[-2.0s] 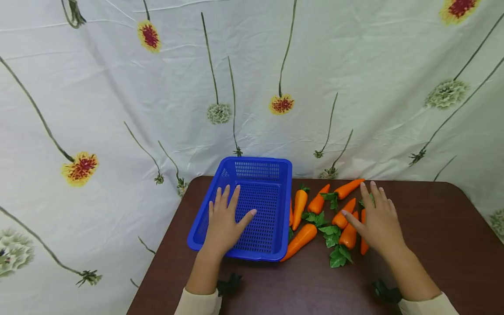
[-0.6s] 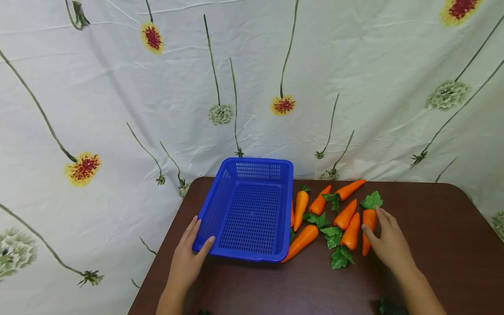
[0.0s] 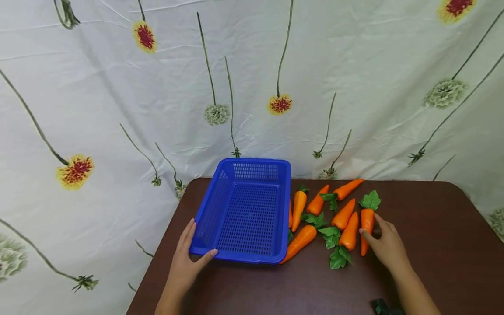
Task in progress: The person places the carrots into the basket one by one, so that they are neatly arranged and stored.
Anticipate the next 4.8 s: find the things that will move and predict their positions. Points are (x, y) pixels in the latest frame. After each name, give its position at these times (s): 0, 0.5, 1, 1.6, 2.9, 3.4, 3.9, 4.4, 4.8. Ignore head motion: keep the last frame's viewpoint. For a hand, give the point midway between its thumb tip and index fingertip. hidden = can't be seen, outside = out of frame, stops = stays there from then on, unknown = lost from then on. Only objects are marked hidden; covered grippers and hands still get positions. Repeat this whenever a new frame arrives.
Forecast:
orange toy carrot: (366, 227) (368, 226) (369, 226) (371, 223) (341, 202) (318, 200) (295, 202) (273, 210) (254, 218)
right hand: (357, 221) (359, 222) (361, 225) (364, 223) (334, 205) (312, 205) (289, 205) (268, 211) (250, 220)

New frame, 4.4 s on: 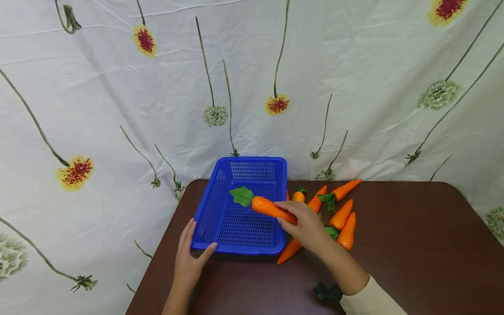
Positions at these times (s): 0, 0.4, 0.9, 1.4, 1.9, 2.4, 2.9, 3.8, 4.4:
orange toy carrot: (270, 209) (252, 217) (232, 227) (232, 232) (245, 231) (255, 223) stops
right hand: (266, 211) (248, 220) (230, 229) (230, 233) (230, 230) (235, 226) (248, 217) (279, 213) (288, 222)

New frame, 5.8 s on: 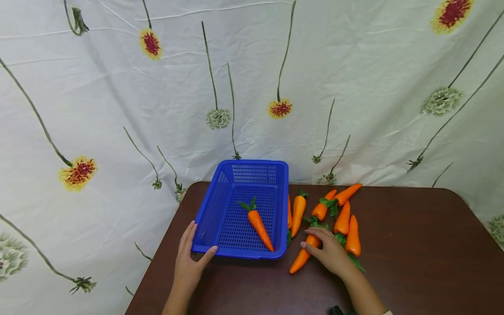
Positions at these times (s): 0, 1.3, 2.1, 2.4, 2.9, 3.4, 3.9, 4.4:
orange toy carrot: (306, 252) (309, 245) (316, 225) (318, 218) (305, 216) (287, 215) (269, 222) (253, 228)
orange toy carrot: (354, 236) (360, 237) (370, 237) (394, 241) stops
right hand: (292, 236) (301, 242) (313, 224) (316, 218) (306, 218) (290, 218) (272, 224) (256, 230)

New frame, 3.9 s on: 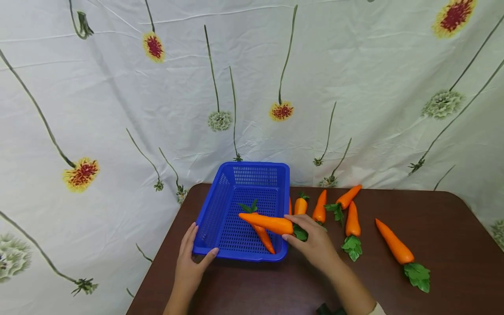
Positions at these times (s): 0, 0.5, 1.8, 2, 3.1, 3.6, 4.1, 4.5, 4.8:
orange toy carrot: (270, 224) (254, 230) (241, 246) stops
right hand: (273, 226) (257, 232) (244, 233) (245, 233) (282, 220) (304, 218) (328, 217) (348, 218) (366, 220)

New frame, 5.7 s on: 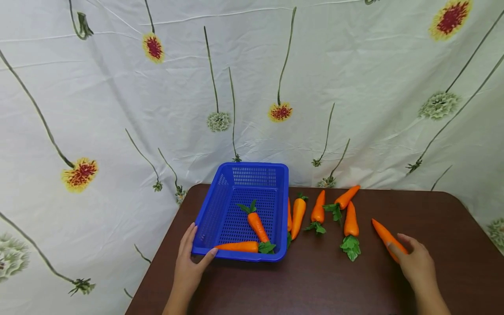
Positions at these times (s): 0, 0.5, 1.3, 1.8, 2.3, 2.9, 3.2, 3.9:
orange toy carrot: (390, 241) (391, 241) (390, 238) (384, 230) (370, 222) (348, 217) (335, 216) (298, 217)
right hand: (384, 234) (381, 238) (381, 237) (375, 229) (361, 222) (339, 216) (326, 217) (291, 219)

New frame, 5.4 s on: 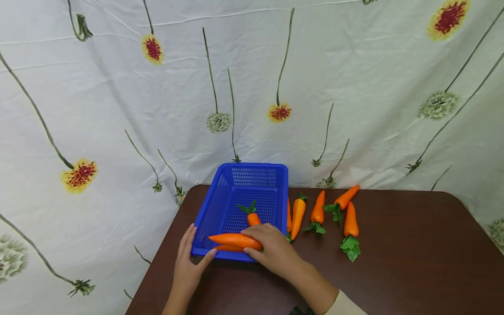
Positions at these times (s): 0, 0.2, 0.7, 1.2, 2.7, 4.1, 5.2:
yellow-orange toy carrot: (298, 215) (298, 215) (298, 215) (298, 215) (298, 215) (306, 207) (311, 209)
right hand: (233, 242) (231, 243) (232, 239) (234, 237) (279, 208) (277, 217) (281, 219)

